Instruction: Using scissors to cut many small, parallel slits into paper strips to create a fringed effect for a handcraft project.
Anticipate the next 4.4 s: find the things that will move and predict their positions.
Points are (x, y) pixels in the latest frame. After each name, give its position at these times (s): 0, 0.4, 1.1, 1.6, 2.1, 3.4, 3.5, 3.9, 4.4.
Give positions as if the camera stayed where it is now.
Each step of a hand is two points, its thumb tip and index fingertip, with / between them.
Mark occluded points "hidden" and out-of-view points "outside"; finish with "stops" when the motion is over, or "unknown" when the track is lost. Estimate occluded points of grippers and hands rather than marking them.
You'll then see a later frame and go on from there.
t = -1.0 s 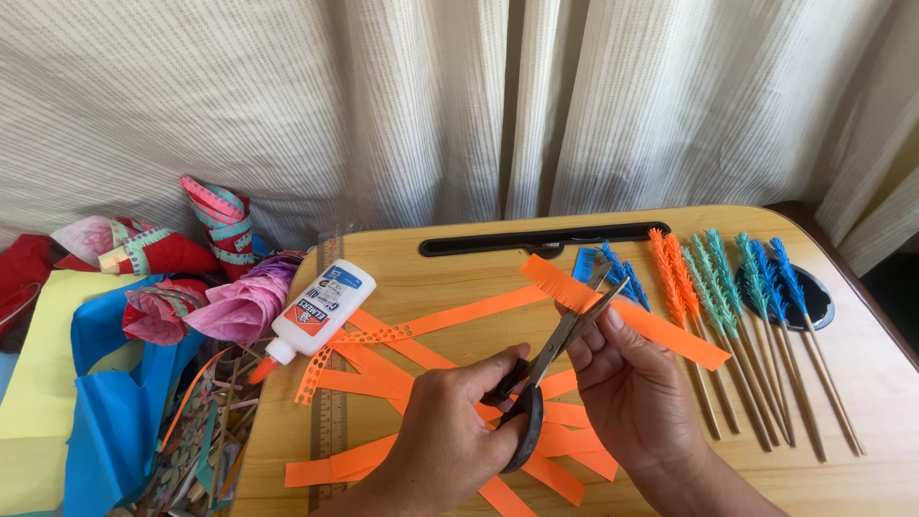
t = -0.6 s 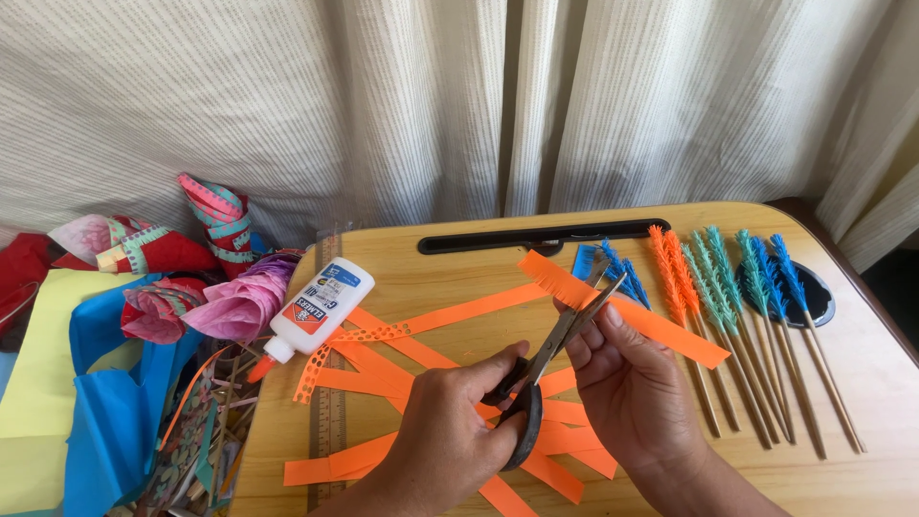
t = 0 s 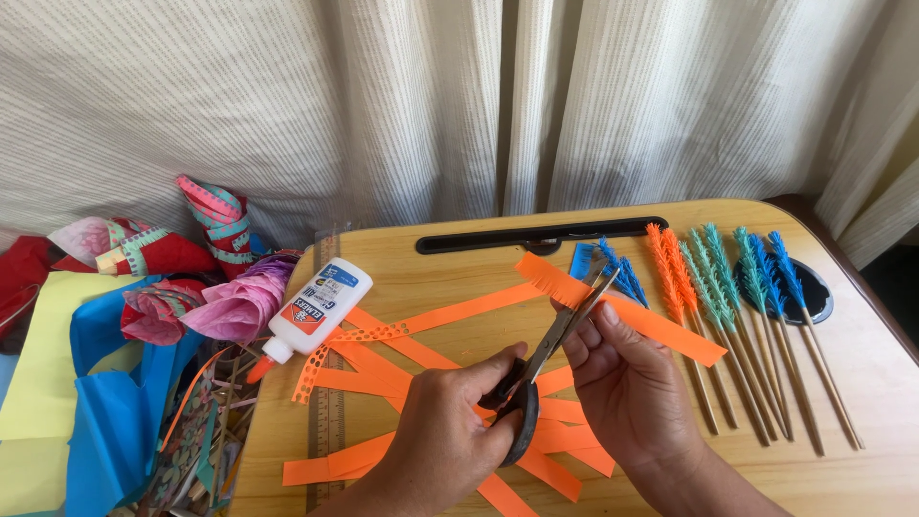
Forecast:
right hand: (602, 310)/(584, 294) (607, 311)/(603, 301) (606, 310)/(595, 303) (605, 307)/(587, 296) stops

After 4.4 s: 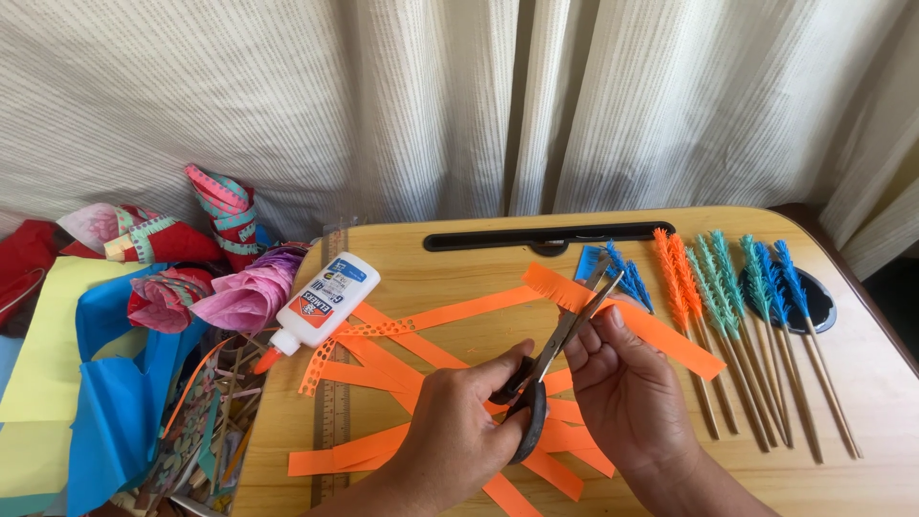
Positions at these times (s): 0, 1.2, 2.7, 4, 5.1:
black-handled scissors: (547, 353) (546, 354) (525, 334) (516, 323) (543, 348)
fringed orange paper strip: (627, 313) (625, 311) (638, 310) (626, 306) (592, 317)
left hand: (536, 399)/(532, 341) (548, 420)/(547, 355) (519, 383)/(502, 309) (520, 379)/(506, 314) (535, 392)/(534, 350)
right hand: (608, 313)/(592, 299) (617, 310)/(608, 312) (630, 305)/(616, 301) (624, 308)/(606, 315) (589, 323)/(578, 318)

